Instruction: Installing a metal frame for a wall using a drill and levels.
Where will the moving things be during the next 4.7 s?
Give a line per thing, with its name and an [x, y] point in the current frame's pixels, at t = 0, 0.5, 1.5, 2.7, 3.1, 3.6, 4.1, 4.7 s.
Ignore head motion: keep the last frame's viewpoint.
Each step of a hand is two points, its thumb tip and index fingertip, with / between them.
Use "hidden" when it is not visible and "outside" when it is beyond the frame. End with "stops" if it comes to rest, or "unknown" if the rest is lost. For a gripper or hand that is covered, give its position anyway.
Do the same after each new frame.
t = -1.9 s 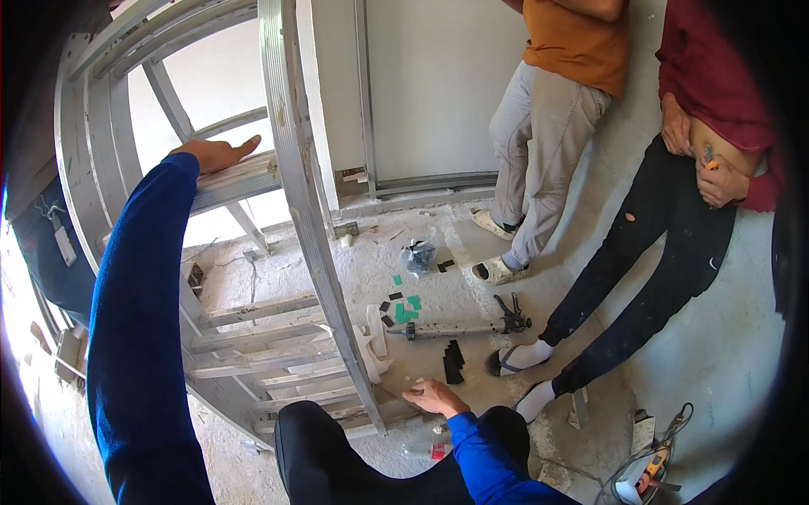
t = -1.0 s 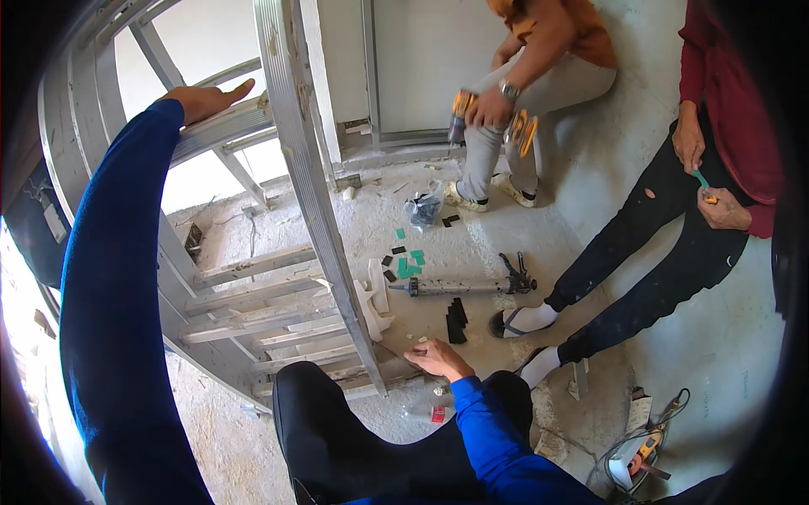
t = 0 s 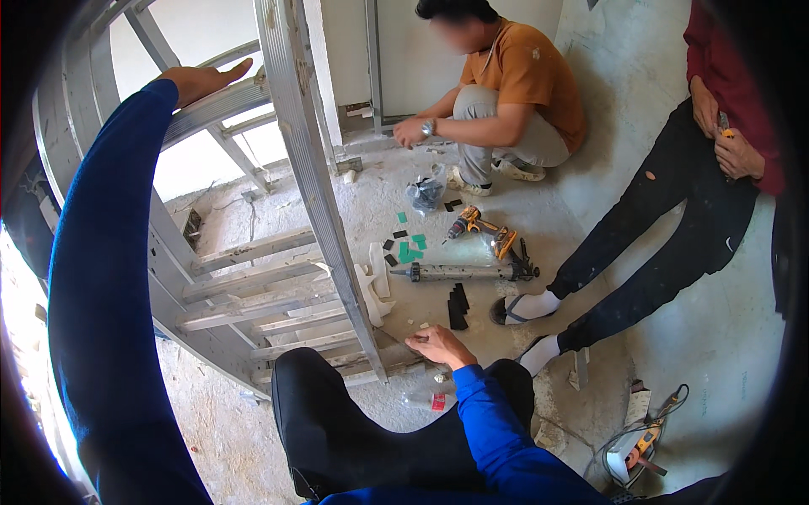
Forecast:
left hand: [242, 67]/[215, 88] [246, 67]/[218, 84] [245, 69]/[215, 80] [249, 73]/[218, 80] [244, 68]/[214, 81] [247, 70]/[218, 80] [242, 71]/[218, 85] [217, 87]/[224, 79]

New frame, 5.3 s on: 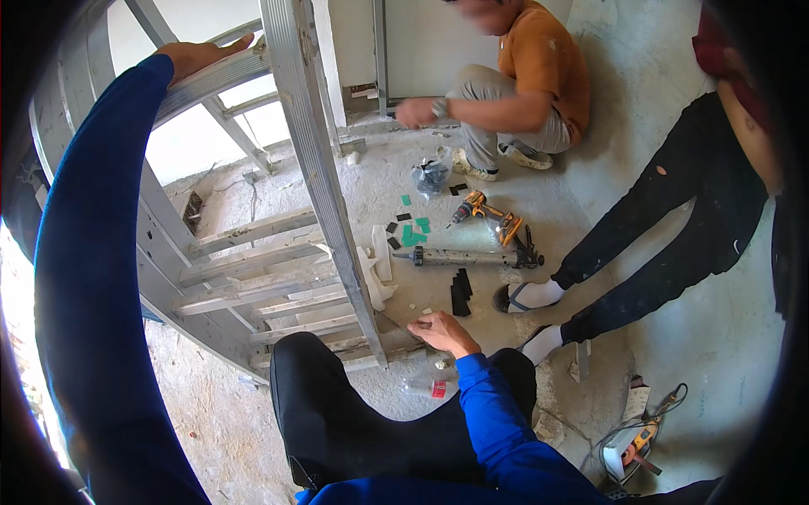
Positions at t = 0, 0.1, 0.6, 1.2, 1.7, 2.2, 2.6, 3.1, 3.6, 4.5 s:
left hand: [239, 49]/[220, 63] [232, 48]/[216, 59] [226, 49]/[215, 61] [223, 63]/[222, 62] [219, 54]/[216, 58] [224, 52]/[215, 63] [224, 49]/[212, 63] [227, 48]/[212, 64] [226, 52]/[216, 64] [234, 51]/[213, 66]

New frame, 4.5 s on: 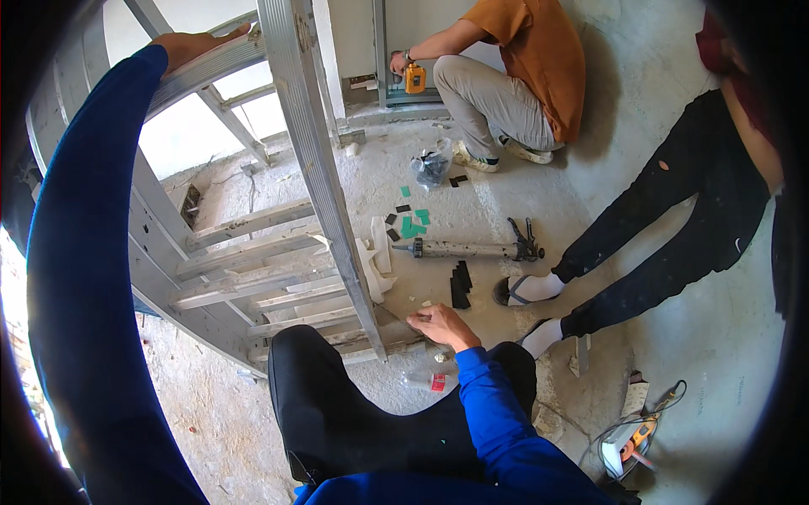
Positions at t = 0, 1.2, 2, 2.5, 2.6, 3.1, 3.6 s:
left hand: [236, 41]/[216, 57] [231, 40]/[214, 57] [225, 43]/[214, 54] [224, 50]/[223, 47] [236, 44]/[228, 51] [265, 31]/[233, 53] [258, 34]/[227, 52]

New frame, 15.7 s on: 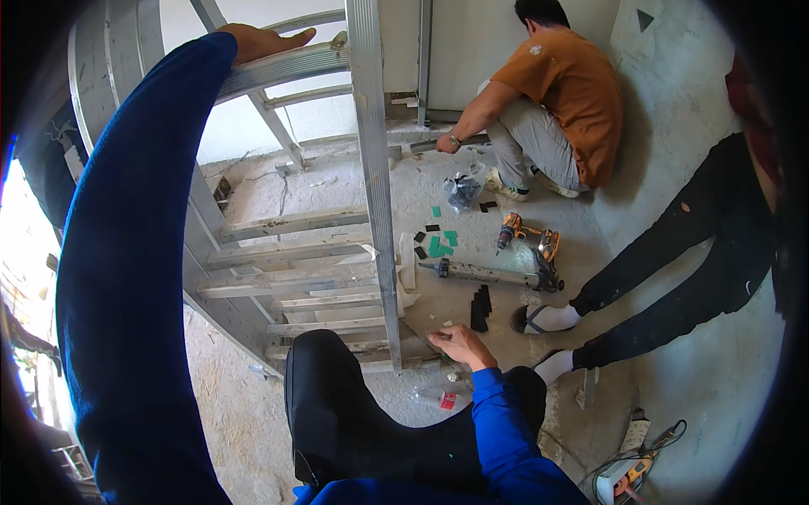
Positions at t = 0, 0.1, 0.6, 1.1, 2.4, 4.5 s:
small cream plastic strip: [443, 335] [443, 335] [442, 335] [442, 335] [441, 334] [433, 321]
left hand: [323, 41]/[285, 45] [324, 41]/[285, 44] [318, 40]/[279, 45] [318, 42]/[282, 49] [314, 40]/[278, 43] [267, 25]/[247, 28]

